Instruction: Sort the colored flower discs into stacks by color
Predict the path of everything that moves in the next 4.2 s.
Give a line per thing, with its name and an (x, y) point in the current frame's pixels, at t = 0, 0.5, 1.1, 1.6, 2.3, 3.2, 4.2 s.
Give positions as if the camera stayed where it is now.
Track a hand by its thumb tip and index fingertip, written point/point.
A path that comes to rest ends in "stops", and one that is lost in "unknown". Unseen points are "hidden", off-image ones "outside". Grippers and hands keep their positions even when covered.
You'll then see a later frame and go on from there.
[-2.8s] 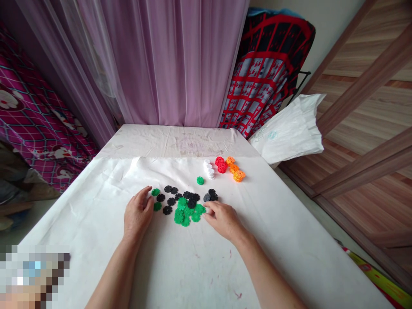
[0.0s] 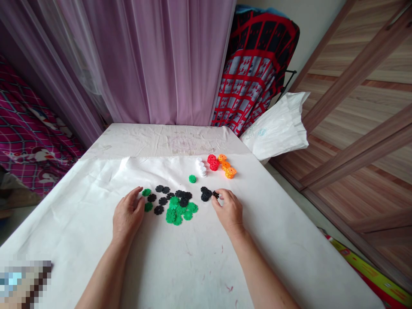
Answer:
black flower disc: (216, 195) (205, 196) (205, 196) (205, 196) (205, 196) hidden hidden
black flower disc: (204, 190) (204, 190) (204, 189) (205, 183) hidden (194, 186) hidden
right hand: (216, 197)/(214, 193) (213, 193)/(212, 187) (205, 187)/(209, 187) (203, 184)/(200, 182) (206, 187)/(205, 188) (196, 191)/(191, 187) (195, 208)/(192, 206)

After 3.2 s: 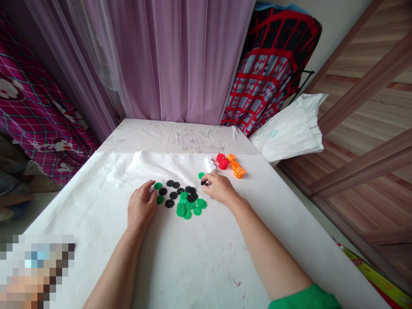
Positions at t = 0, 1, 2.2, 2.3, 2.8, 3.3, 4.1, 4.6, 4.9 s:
green flower disc: (200, 203) (201, 202) (202, 176) (202, 175) (202, 176) (202, 176) (202, 176) (202, 176) hidden
green flower disc: hidden hidden hidden hidden hidden hidden (195, 200) (195, 198) (205, 174)
right hand: (205, 187)/(200, 184) (204, 204)/(202, 202) (206, 179)/(199, 176) (205, 179)/(201, 178) (206, 179)/(201, 177) (191, 196)/(189, 193) (196, 206)/(196, 202) (196, 201)/(196, 197) (206, 176)/(206, 174)

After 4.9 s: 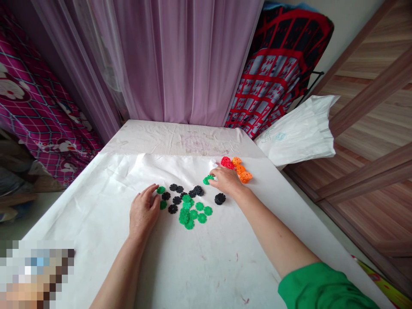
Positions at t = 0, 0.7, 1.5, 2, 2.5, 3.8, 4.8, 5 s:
green flower disc: (208, 210) (208, 210) (209, 212) (210, 177) (207, 180) hidden hidden hidden
green flower disc: (187, 198) (187, 198) (187, 198) (187, 198) (187, 198) (209, 178) stops
green flower disc: (161, 190) (161, 190) (161, 190) (161, 190) (161, 190) (161, 190) (158, 191) (173, 180)
left hand: (156, 194)/(159, 186) (156, 195)/(159, 186) (157, 195)/(159, 186) (156, 195)/(159, 186) (157, 195)/(159, 186) (139, 196)/(142, 184) (134, 194)/(132, 183) (135, 193)/(133, 183)
right hand: (211, 180)/(211, 177) (211, 203)/(210, 203) (212, 217)/(209, 213) (213, 180)/(210, 173) (220, 182)/(213, 183) (210, 181)/(210, 175) (158, 194)/(158, 189) (173, 183)/(172, 175)

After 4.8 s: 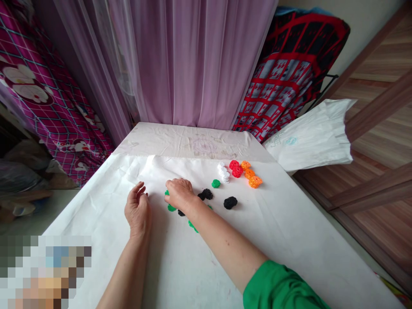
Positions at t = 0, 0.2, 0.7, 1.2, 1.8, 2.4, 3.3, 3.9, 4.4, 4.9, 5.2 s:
green flower disc: (167, 193) (182, 182) (218, 182) (216, 183) (216, 183) hidden hidden hidden hidden hidden hidden
green flower disc: (171, 208) (171, 208) (171, 208) (171, 208) (190, 192) (216, 182) stops
green flower disc: hidden hidden (198, 206) (198, 206) (198, 206) (198, 206) (226, 192) (232, 199) (232, 200) (229, 202) (230, 202)
left hand: (144, 195)/(143, 185) (146, 194)/(143, 184) (148, 194)/(146, 184) (145, 194)/(143, 185) (150, 195)/(150, 185) stops
right hand: (167, 196)/(167, 191) (183, 185)/(181, 178) (219, 183)/(217, 180) (177, 205)/(173, 203) (193, 197)/(188, 186) (222, 181)/(219, 177) (228, 197)/(227, 190) (235, 201)/(233, 201) (242, 199)/(235, 196) (235, 200)/(231, 196) (230, 206)/(226, 200)

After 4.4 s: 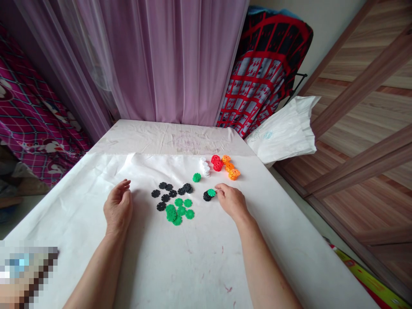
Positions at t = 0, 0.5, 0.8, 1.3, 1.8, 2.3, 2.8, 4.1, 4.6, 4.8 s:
green flower disc: (212, 192) (208, 195) (209, 195) (200, 173) (196, 176) (196, 176) hidden hidden hidden hidden
green flower disc: (188, 203) (188, 203) (188, 203) (188, 203) (188, 203) (189, 200) (197, 174) stops
black flower disc: hidden hidden hidden hidden hidden hidden (207, 201) (208, 199) (209, 192) (211, 191)
right hand: (220, 191)/(214, 189) (214, 192)/(210, 189) (208, 198)/(206, 193) (198, 178)/(199, 173) (195, 196)/(190, 197) (191, 203)/(188, 196) (199, 176)/(198, 171) (211, 202)/(211, 207) (212, 193)/(215, 198) (215, 192)/(218, 197)

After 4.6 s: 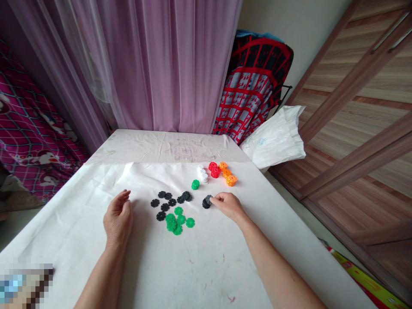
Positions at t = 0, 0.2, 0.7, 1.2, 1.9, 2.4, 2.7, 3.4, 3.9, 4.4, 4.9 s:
black flower disc: (209, 199) (210, 198) (208, 201) (206, 209) (206, 209) (206, 209) (206, 209) (206, 209) (206, 209) (205, 213) (208, 198)
right hand: (211, 200)/(214, 206) (214, 199)/(217, 205) (212, 199)/(216, 208) (210, 207)/(210, 193) (213, 205)/(205, 199) (215, 195)/(208, 192) (208, 204)/(199, 198) (210, 202)/(199, 200) (208, 212)/(211, 212) (207, 216)/(205, 217) (210, 201)/(209, 199)

